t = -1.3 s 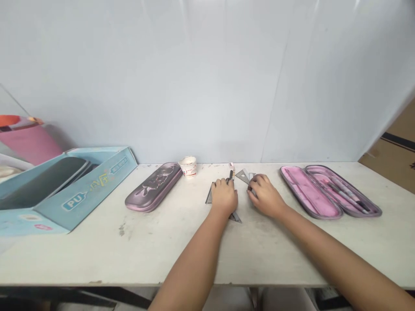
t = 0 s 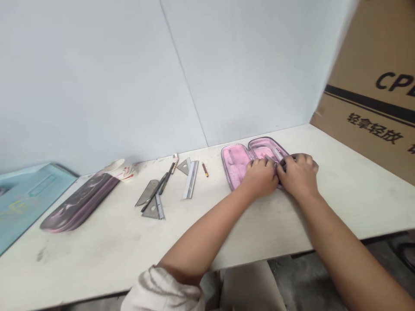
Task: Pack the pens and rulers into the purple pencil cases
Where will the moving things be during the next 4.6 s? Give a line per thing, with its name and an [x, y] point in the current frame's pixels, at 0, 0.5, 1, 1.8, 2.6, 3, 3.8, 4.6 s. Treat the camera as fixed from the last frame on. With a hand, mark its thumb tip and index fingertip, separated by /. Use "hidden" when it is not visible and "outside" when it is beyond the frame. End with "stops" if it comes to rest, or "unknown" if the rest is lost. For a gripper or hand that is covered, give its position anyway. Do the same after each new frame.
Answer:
short red pencil: [205, 169] [205, 169] [212, 173] [195, 189] [208, 174] [205, 170] [196, 193] [196, 192]
small pencil sharpener: [175, 156] [175, 156] [175, 156] [175, 156] [173, 159] [169, 168] [165, 195] [168, 197]
left hand: [276, 176]/[274, 165] [214, 189]/[217, 184] [153, 194]/[159, 191] [161, 200]/[167, 201] [177, 158]/[170, 160] [171, 169]/[172, 165] [168, 199]/[172, 196] [172, 201]/[176, 199]
right hand: [279, 164]/[284, 163] [283, 169]/[287, 168] [204, 173]/[212, 170] [190, 192]/[183, 192] [210, 174]/[207, 176] [201, 175]/[200, 175] [186, 199]/[185, 198] [180, 199]/[187, 207]

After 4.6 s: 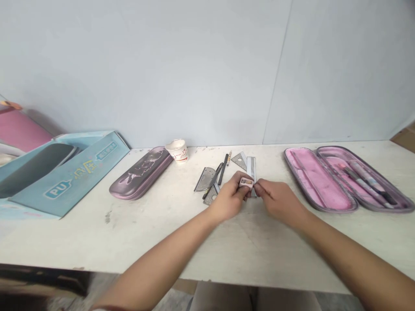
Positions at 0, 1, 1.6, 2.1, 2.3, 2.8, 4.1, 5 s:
short red pencil: [255, 184] [256, 183] [260, 177] [259, 174] [258, 174] [258, 178] [357, 187] [357, 187]
small pencil sharpener: [246, 182] [246, 182] [241, 178] [247, 181] [247, 182] [248, 181] [237, 175] [96, 165]
white paper cup: [178, 150] [178, 150] [178, 150] [178, 150] [178, 150] [178, 150] [178, 150] [170, 179]
left hand: [251, 187]/[253, 186] [248, 187]/[252, 183] [247, 182]/[248, 178] [252, 186]/[255, 182] [253, 186]/[256, 182] [253, 185]/[255, 181] [241, 179]/[245, 173] [107, 171]/[117, 159]
right hand: [257, 187]/[260, 198] [258, 187]/[255, 190] [263, 181]/[261, 177] [264, 179]/[257, 172] [263, 180]/[255, 164] [261, 180]/[255, 161] [292, 159]/[286, 144] [171, 181]/[174, 177]

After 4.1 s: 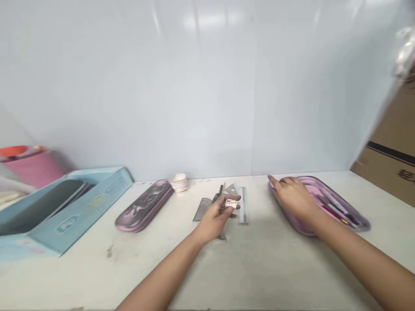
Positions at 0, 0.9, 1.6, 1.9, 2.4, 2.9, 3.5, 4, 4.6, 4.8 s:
small pencil sharpener: [231, 204] [134, 197] [147, 203] [153, 206] [171, 203] [245, 182] [307, 181] [316, 165] hidden hidden
white paper cup: [179, 183] [173, 210] [177, 213] [185, 178] stops
left hand: [235, 207]/[238, 202] [131, 204]/[138, 194] [157, 214]/[167, 208] [152, 210]/[160, 201] [168, 206]/[175, 199] [247, 185]/[251, 179] [311, 184]/[312, 180] [318, 167]/[319, 163] [296, 171]/[297, 171] [268, 150]/[270, 147]
right hand: [275, 189]/[269, 176] [177, 212]/[178, 208] [176, 217]/[180, 216] [183, 183]/[189, 181] [184, 196]/[183, 191] [251, 186]/[248, 185] [314, 186]/[312, 182] [317, 171]/[315, 166] [308, 166]/[305, 166] [293, 156]/[289, 154]

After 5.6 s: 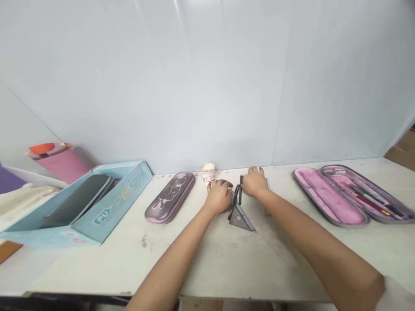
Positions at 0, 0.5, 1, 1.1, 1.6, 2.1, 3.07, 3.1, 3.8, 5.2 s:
thin wooden pencil: [257, 179] [265, 181] [352, 172] [363, 176] hidden hidden hidden hidden hidden hidden
black capped pen: [241, 189] [241, 189] [241, 189] [241, 189] [241, 189] [241, 189] [262, 191] [264, 191] [274, 187] [276, 193]
left hand: [230, 190]/[233, 187] [265, 175]/[264, 178] [359, 188]/[359, 181] [373, 196]/[369, 186] [347, 195]/[343, 187] [260, 200]/[259, 192] [248, 196]/[251, 195] [251, 197]/[252, 196] [276, 194]/[277, 191] [263, 198]/[266, 198]
right hand: [242, 181]/[245, 179] [272, 185]/[271, 184] [367, 181]/[367, 179] [378, 184]/[380, 183] [365, 188]/[364, 186] [274, 194]/[271, 192] [272, 194]/[268, 194] [275, 194]/[270, 194] [288, 193]/[281, 191] [295, 192]/[285, 190]

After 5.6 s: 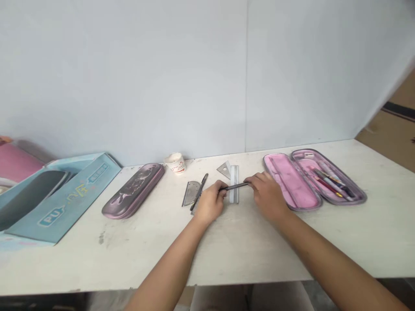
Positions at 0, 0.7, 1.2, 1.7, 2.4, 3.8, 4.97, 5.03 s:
black capped pen: [236, 186] [326, 166] [328, 169] hidden hidden hidden hidden hidden
slim black pen: [199, 192] [199, 192] [199, 192] [199, 192] [204, 187] [325, 167] hidden hidden
narrow triangular set square: [224, 169] [224, 169] [224, 169] [224, 169] [224, 169] [224, 169] [210, 176] [209, 177]
clear straight ruler: [234, 184] [234, 184] [234, 184] [234, 184] [234, 184] [234, 184] [217, 190] [213, 194]
left hand: [223, 192]/[228, 191] [333, 191]/[333, 177] [286, 183]/[288, 177] [197, 190]/[198, 186] [202, 194]/[202, 190] [338, 186]/[330, 172] [208, 186]/[215, 180] [206, 186]/[213, 180]
right hand: [252, 184]/[243, 183] [341, 173]/[338, 172] [337, 176]/[336, 171] [221, 185]/[223, 183] [208, 183]/[217, 181] [333, 171]/[335, 171] [222, 182]/[226, 181] [218, 182]/[222, 181]

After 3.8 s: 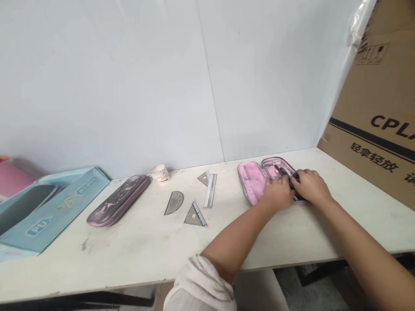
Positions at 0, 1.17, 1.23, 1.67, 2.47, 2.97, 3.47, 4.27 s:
narrow triangular set square: [204, 178] [188, 187] [186, 188] [180, 191] [212, 170] [254, 180] [244, 189] [197, 195]
clear straight ruler: [210, 190] [194, 198] [190, 202] [199, 201] [209, 194] [209, 194] [209, 194] [196, 193]
left hand: [295, 190]/[290, 179] [188, 196]/[196, 190] [187, 196]/[194, 190] [183, 192]/[188, 187] [216, 173]/[215, 162] [258, 186]/[254, 175] [248, 188]/[245, 177] [202, 178]/[206, 180]
right hand: [292, 177]/[297, 177] [200, 191]/[205, 190] [197, 192]/[202, 190] [200, 195]/[202, 192] [226, 173]/[225, 168] [259, 184]/[259, 176] [255, 185]/[255, 181] [212, 197]/[213, 195]

